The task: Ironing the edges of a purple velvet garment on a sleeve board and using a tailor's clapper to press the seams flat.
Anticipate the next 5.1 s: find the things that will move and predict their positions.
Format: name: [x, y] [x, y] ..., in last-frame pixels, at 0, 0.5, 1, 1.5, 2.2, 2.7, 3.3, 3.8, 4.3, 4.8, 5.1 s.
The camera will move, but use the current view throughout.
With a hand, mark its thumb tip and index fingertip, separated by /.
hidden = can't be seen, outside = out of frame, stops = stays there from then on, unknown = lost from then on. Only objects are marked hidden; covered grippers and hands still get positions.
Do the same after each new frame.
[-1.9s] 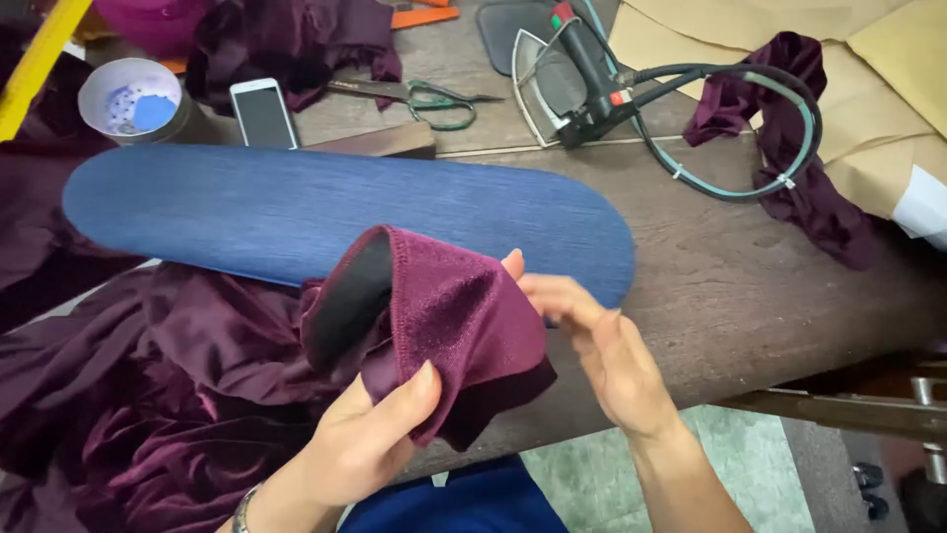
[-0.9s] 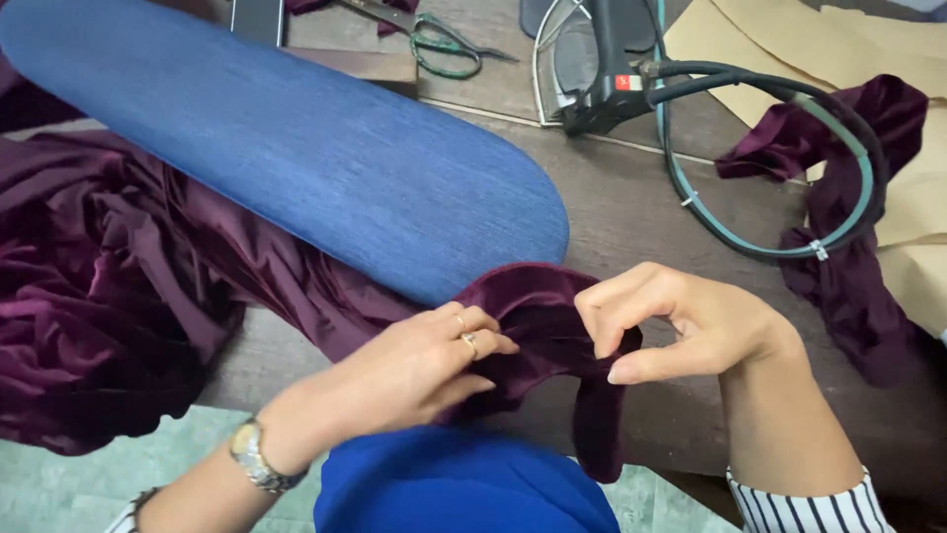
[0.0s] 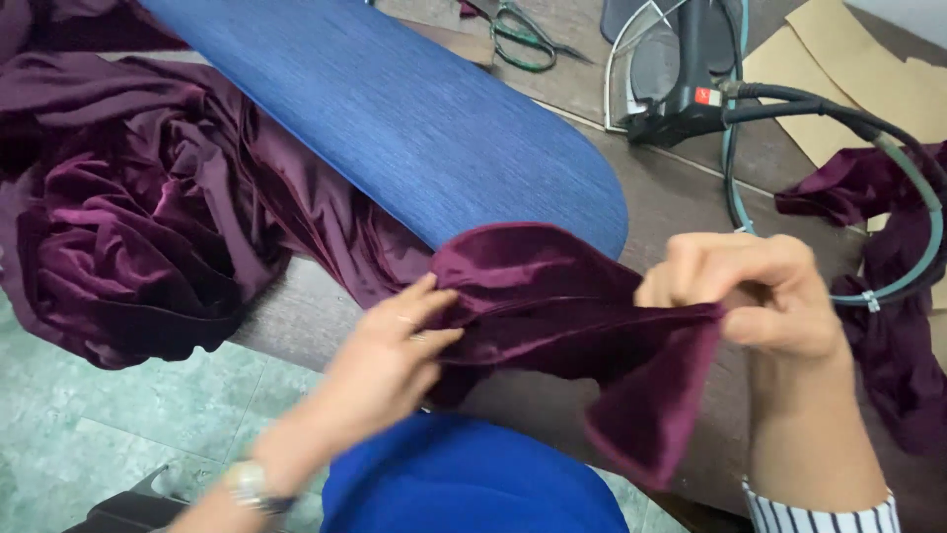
purple velvet garment: [318, 222] [298, 291] [370, 247] [303, 231] [333, 222] [297, 223] [344, 220] [350, 223] [365, 252] [358, 220] [386, 252]
left hand: [432, 366]/[456, 333] [411, 346]/[398, 387] [467, 221]/[447, 231] [446, 261]/[422, 253] [436, 216]/[413, 227] [433, 242]/[393, 237] [451, 227]/[417, 213] [451, 212]/[445, 187] [462, 224]/[446, 213] [472, 202]/[425, 190] [476, 197]/[472, 169]
right hand: [714, 329]/[692, 331] [689, 470]/[683, 475] [634, 275]/[638, 283] [625, 294]/[625, 289] [620, 274]/[622, 267] [614, 314]/[620, 309] [599, 287]/[601, 283] [612, 264]/[614, 254] [619, 261]/[617, 258] [614, 235]/[612, 219] [623, 231]/[625, 209]

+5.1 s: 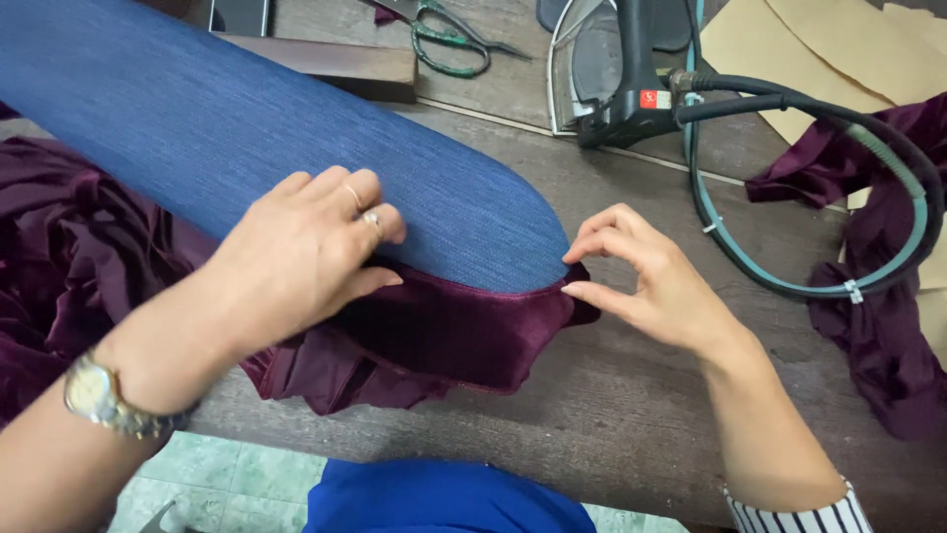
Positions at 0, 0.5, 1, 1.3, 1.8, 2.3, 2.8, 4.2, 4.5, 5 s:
purple velvet garment: [289, 367] [188, 295] [232, 338] [260, 345] [220, 275] [232, 274] [168, 261] [49, 259] [37, 262] [96, 240]
steam iron: [611, 71] [611, 71] [611, 71] [611, 71] [611, 71] [613, 53] [619, 55] [476, 281] [517, 291] [670, 136]
left hand: [394, 276]/[384, 244] [405, 297]/[428, 277] [355, 252]/[335, 248] [364, 231]/[361, 219] [444, 344]/[445, 268] [445, 327]/[431, 264] [417, 262]/[396, 256] [325, 188]/[291, 182] [319, 225]/[284, 214] [324, 231]/[299, 210]
right hand: [567, 292]/[566, 267] [503, 342]/[494, 304] [467, 375]/[442, 318] [463, 379]/[435, 325] [516, 359]/[504, 302] [631, 29]/[664, 5] outside/[635, 16] [424, 281]/[509, 290] [478, 296]/[547, 298] [647, 51]/[679, 95]

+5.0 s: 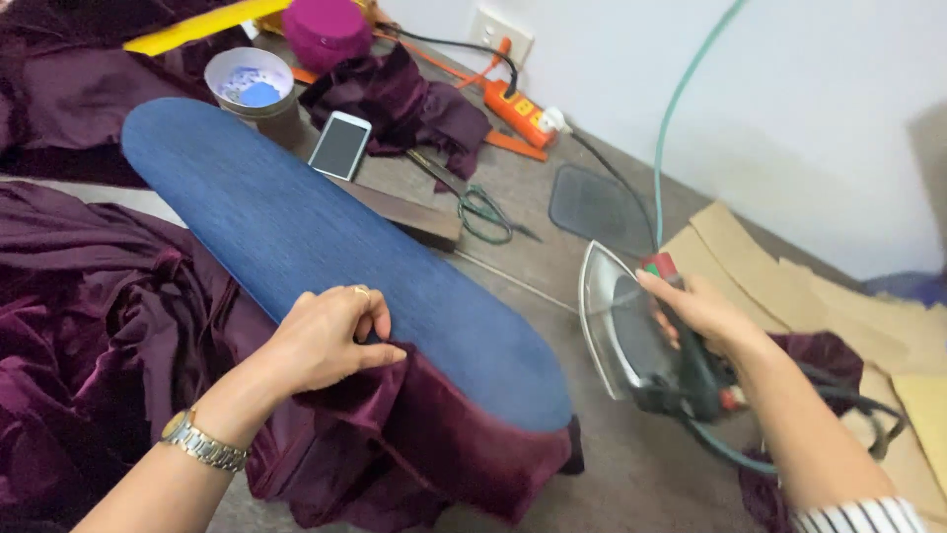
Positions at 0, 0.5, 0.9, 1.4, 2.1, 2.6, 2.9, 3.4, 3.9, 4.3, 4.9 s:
purple velvet garment: [222, 333] [185, 347] [149, 346] [197, 353] [185, 374] [195, 394] [209, 418] [250, 417] [245, 410] [261, 389] [310, 398]
steam iron: [648, 333] [605, 258] [609, 251] stops
wooden tailor's clapper: [400, 210] [400, 210] [400, 210] [430, 201] [616, 414] [614, 433] [642, 424] stops
left hand: [397, 359]/[379, 337] [395, 365]/[378, 344] [393, 358]/[375, 338] [398, 359]/[381, 341] [414, 364]/[394, 344] [425, 413]/[421, 397] [466, 497]/[465, 489] outside/[403, 520] [431, 502]/[404, 502] [465, 440]/[443, 437] [491, 436]/[518, 416]
right hand: [639, 277]/[658, 309] [594, 207]/[608, 229] [423, 222]/[420, 188] [473, 256]/[481, 213] [625, 482]/[654, 447] [615, 477]/[647, 454] [479, 501]/[470, 460] outside [557, 517]/[560, 516] [581, 466]/[584, 456] [581, 446]/[587, 427]

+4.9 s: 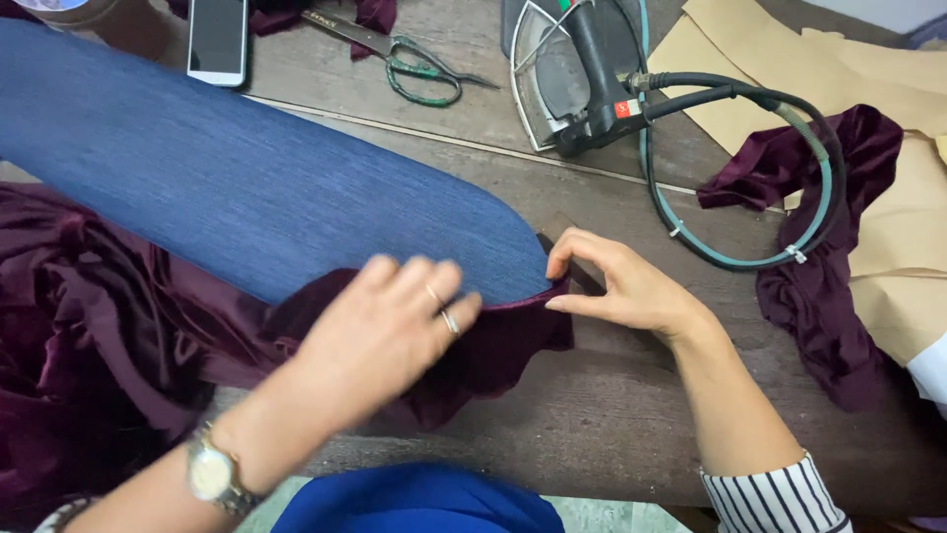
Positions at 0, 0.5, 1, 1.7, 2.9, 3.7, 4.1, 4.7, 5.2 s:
purple velvet garment: [207, 333] [227, 323] [243, 317] [189, 316] [143, 310] [111, 281] [152, 319] [154, 344] [143, 328]
steam iron: [574, 77] [574, 77] [574, 77] [616, 85] [607, 321] [570, 54] stops
wooden tailor's clapper: [586, 277] [586, 277] [586, 277] [586, 277] [586, 277] [586, 277] [586, 277] [541, 295] [623, 266]
left hand: [437, 320]/[465, 292] [450, 383]/[484, 313] [444, 377]/[473, 317] [443, 372]/[458, 308] [357, 311]/[377, 296] [375, 296]/[388, 305] [365, 317]/[381, 307] [368, 320]/[380, 318] [387, 296]/[384, 264]
right hand: [548, 305]/[552, 283] [564, 313]/[531, 303] [625, 87]/[625, 63] [603, 23]/[629, 68] [609, 330]/[635, 331] outside/[573, 22] [602, 241]/[620, 196] [588, 338]/[584, 264] [630, 302]/[654, 258]

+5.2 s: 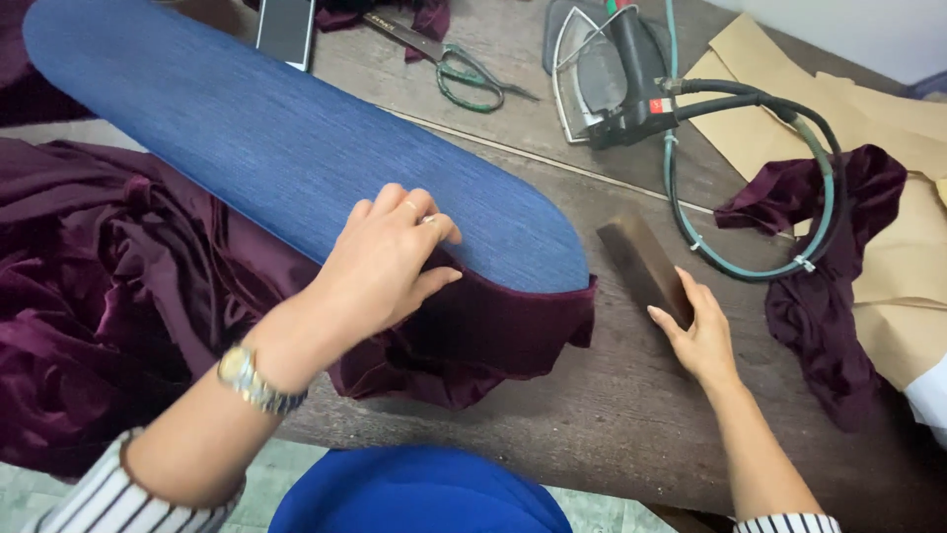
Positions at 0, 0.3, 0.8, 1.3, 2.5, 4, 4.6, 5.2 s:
purple velvet garment: [229, 281] [222, 283] [222, 320] [273, 411] outside [174, 427] [68, 358] [213, 296]
wooden tailor's clapper: [648, 274] [640, 278] [667, 237] stops
left hand: [444, 275]/[443, 245] [448, 299]/[443, 285] [495, 444]/[483, 404] outside/[414, 526] [302, 480]/[274, 440] outside [502, 419]/[518, 442] [416, 417]/[412, 396]
right hand: [652, 308]/[677, 269] [647, 307]/[671, 270] [538, 442]/[550, 438] outside outside/[446, 528] [770, 414]/[728, 412] outside/[604, 513] [596, 430]/[599, 416]

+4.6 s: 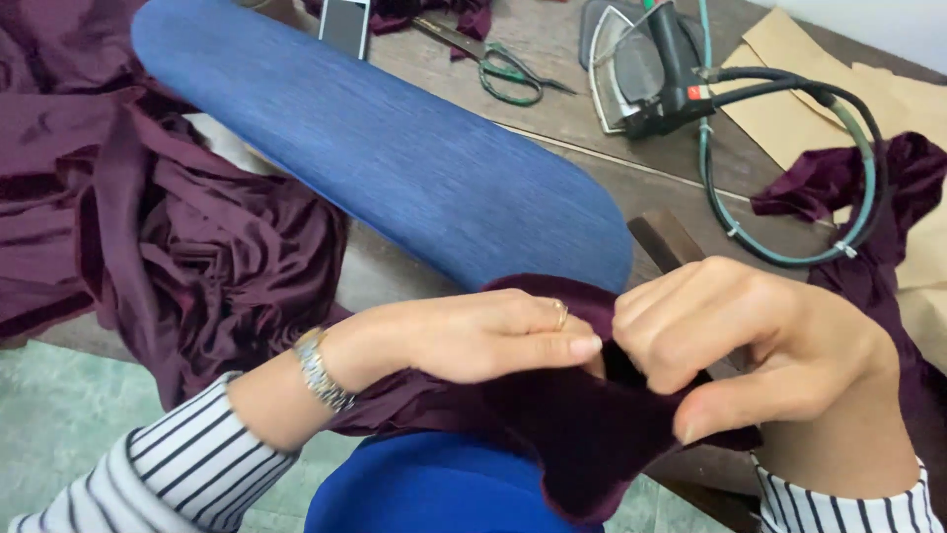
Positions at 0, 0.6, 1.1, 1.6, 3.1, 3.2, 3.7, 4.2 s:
purple velvet garment: [237, 281] [320, 251] [330, 248] [337, 229] [364, 247] [366, 240] [342, 246] [329, 264]
steam iron: [648, 71] [648, 71] [648, 71] [648, 71] [648, 71] [648, 71] [647, 66] [740, 225]
left hand: [583, 353]/[589, 386] [497, 360]/[487, 347] [485, 316]/[464, 322] [512, 266]/[495, 258] [520, 274]/[513, 261] [514, 277]/[515, 254] [493, 291]/[519, 248] [512, 233]/[491, 256]
right hand: [679, 434]/[691, 417] [655, 387]/[656, 377] [615, 351]/[610, 349] [641, 290]/[641, 283] [690, 184]/[672, 162] [715, 104]/[716, 85] [650, 8]/[658, 41] [778, 178]/[816, 226]

